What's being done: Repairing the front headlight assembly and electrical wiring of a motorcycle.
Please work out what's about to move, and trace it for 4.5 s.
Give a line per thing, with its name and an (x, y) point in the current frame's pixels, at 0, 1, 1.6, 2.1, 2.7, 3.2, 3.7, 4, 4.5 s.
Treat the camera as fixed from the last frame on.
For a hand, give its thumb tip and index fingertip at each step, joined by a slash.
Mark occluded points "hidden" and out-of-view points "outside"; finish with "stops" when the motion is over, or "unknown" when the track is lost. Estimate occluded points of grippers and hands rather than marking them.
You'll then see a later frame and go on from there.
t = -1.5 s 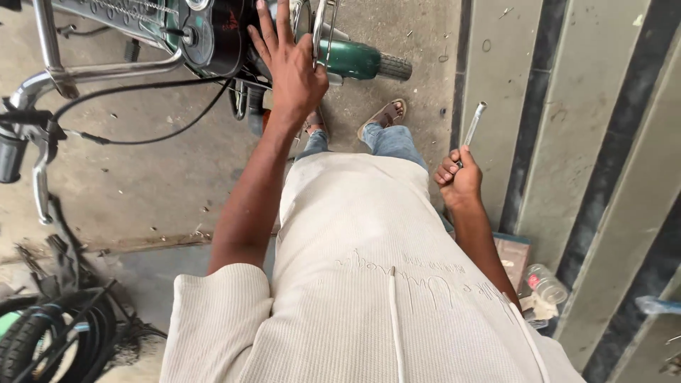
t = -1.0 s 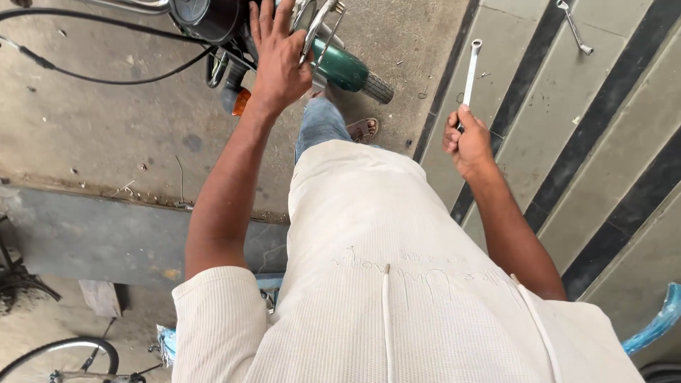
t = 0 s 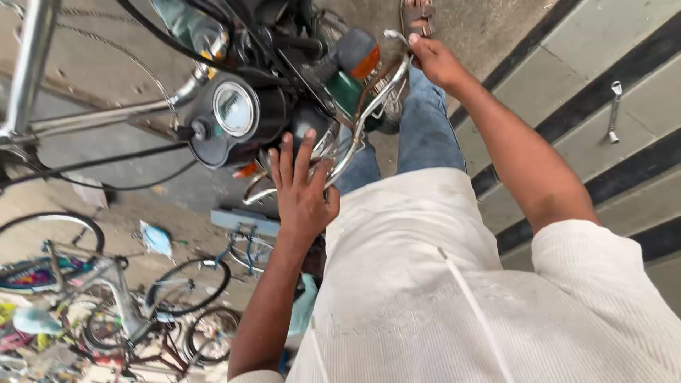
silver ring spanner: (404, 41) (356, 123) (357, 112) (307, 110) (295, 75) (367, 78) (367, 148) (366, 149) (354, 141)
black motorcycle headlight with chrome rim: (309, 128) (290, 156) (292, 152) (291, 150) (287, 157) (290, 152) (294, 152) (300, 140) (296, 139)
left hand: (323, 186)/(331, 168) (319, 201)/(308, 192) (324, 204)/(307, 195) (314, 193)/(308, 190) (310, 197)/(303, 199) (319, 206)/(309, 195) (328, 200)/(292, 153) (330, 188)/(300, 144) (331, 187)/(301, 144)
right hand: (416, 45)/(411, 69) (371, 149)/(374, 131) (371, 137)/(381, 123) (322, 115)/(326, 103) (304, 73)/(297, 54) (377, 93)/(394, 69) (377, 171)/(383, 152) (372, 173)/(379, 147) (367, 167)/(371, 146)

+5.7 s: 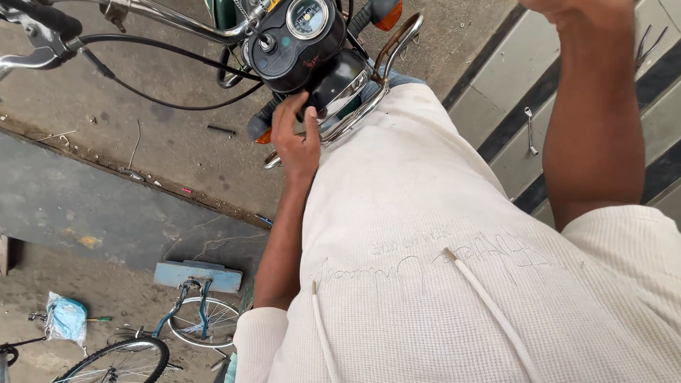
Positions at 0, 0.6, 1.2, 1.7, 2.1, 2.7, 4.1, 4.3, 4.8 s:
silver ring spanner: hidden (372, 67) (349, 52) (344, 59) (346, 59) (348, 62) (397, 60) (403, 59) (396, 63)
left hand: (320, 109)/(309, 93) (319, 100)/(282, 96) (332, 94)/(294, 96) (340, 102)/(301, 96) (340, 97)/(308, 86) (345, 107)/(306, 82) (312, 147)/(289, 120) (338, 142)/(309, 102) (358, 111)/(340, 79)
right hand: (494, 3)/(495, 11) (363, 86)/(371, 86) (344, 88)/(355, 42) (355, 98)/(354, 45) (357, 101)/(346, 42) (357, 108)/(337, 45) (409, 75)/(409, 60) (416, 74)/(417, 61) (407, 80)/(404, 62)

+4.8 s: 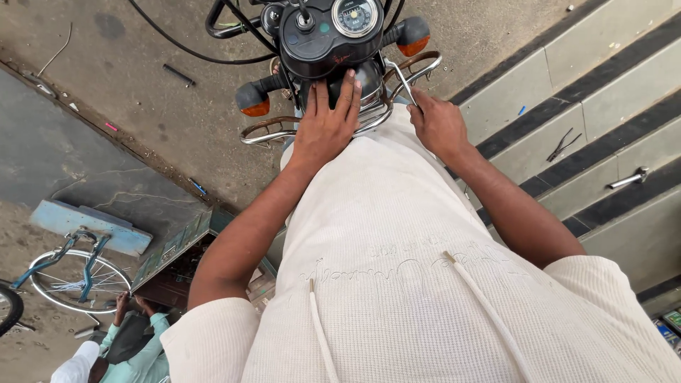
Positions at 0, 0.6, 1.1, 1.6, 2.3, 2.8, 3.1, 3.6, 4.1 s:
silver ring spanner: (408, 88) (405, 86) (406, 84) (405, 81) (422, 75) (373, 93) (302, 137) (287, 100) (277, 98)
black motorcycle headlight with chrome rim: (340, 90) (337, 94) (338, 90) (338, 89) (341, 86) (325, 101) (298, 119) stops
left hand: (360, 119)/(356, 84) (364, 99)/(365, 75) (362, 99)/(364, 75) (359, 100)/(364, 75) (363, 104)/(365, 72) (366, 130)/(355, 88) (237, 98)/(245, 84) (270, 117)/(273, 102) (283, 112)/(280, 99)
right hand: (412, 108)/(414, 91) (413, 105)/(415, 88) (412, 104)/(412, 87) (413, 105)/(413, 97) (428, 96)/(430, 93) (382, 107)/(378, 123) (314, 144)/(327, 139) (306, 95)/(288, 92) (284, 96)/(282, 95)

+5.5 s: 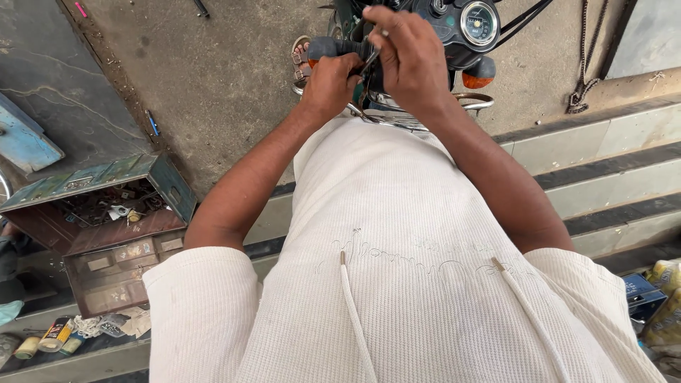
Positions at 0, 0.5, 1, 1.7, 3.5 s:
silver ring spanner: (371, 57) (369, 36) (370, 35) (364, 105) (367, 40)
right hand: (372, 38)/(368, 16) (366, 1)/outside outside (370, 132)/(375, 112) outside

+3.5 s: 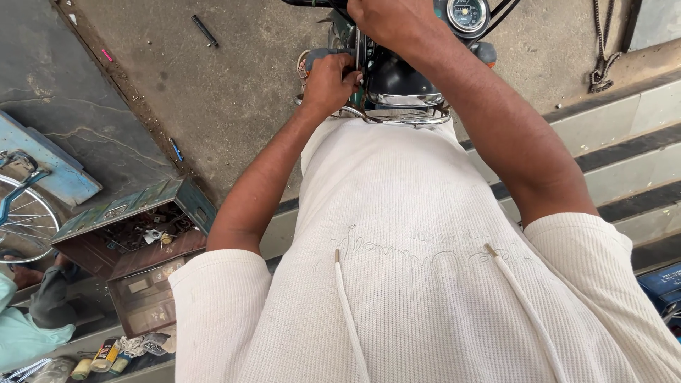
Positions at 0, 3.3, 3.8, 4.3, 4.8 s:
silver ring spanner: (358, 45) (352, 38) (353, 28) (357, 41) (353, 46)
left hand: (358, 73)/(358, 73) (352, 68)/(345, 67) (353, 63)/(348, 62) (358, 73)/(354, 70) (353, 69)/(349, 71)

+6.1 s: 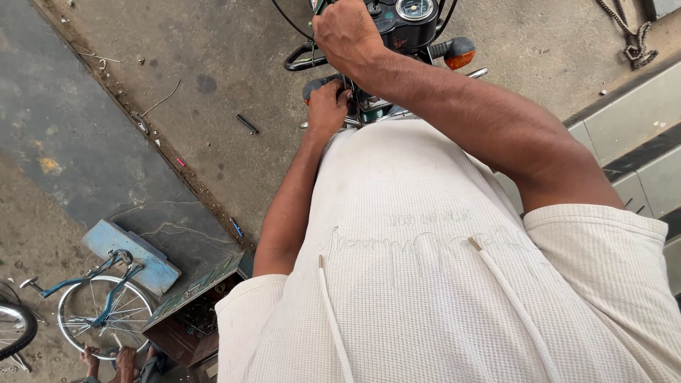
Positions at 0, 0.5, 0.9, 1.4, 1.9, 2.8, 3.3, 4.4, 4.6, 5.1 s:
silver ring spanner: (344, 81) hidden hidden hidden (322, 87) (468, 113) (462, 101) (466, 87) (466, 88) (466, 76)
black motorcycle headlight with chrome rim: (378, 98) (378, 98) (378, 98) (378, 98) (378, 98) (402, 92) (397, 96) (395, 107) stops
left hand: (348, 91)/(348, 92) (349, 92)/(347, 93) (349, 94)/(348, 90) (346, 97)/(347, 97) (324, 86)/(321, 79) (452, 113)/(449, 67) (416, 122)/(433, 86) (422, 125)/(421, 111) (426, 122)/(425, 115) (426, 118)/(429, 110)
right hand: (335, 32)/(345, 31) (336, 35)/(343, 35) (336, 43)/(342, 39) (344, 58)/(351, 49) (316, 45)/(328, 40) (470, 128)/(470, 132) (465, 122)/(469, 114) (469, 89)/(459, 101) (468, 92)/(459, 103) (466, 80)/(465, 95)

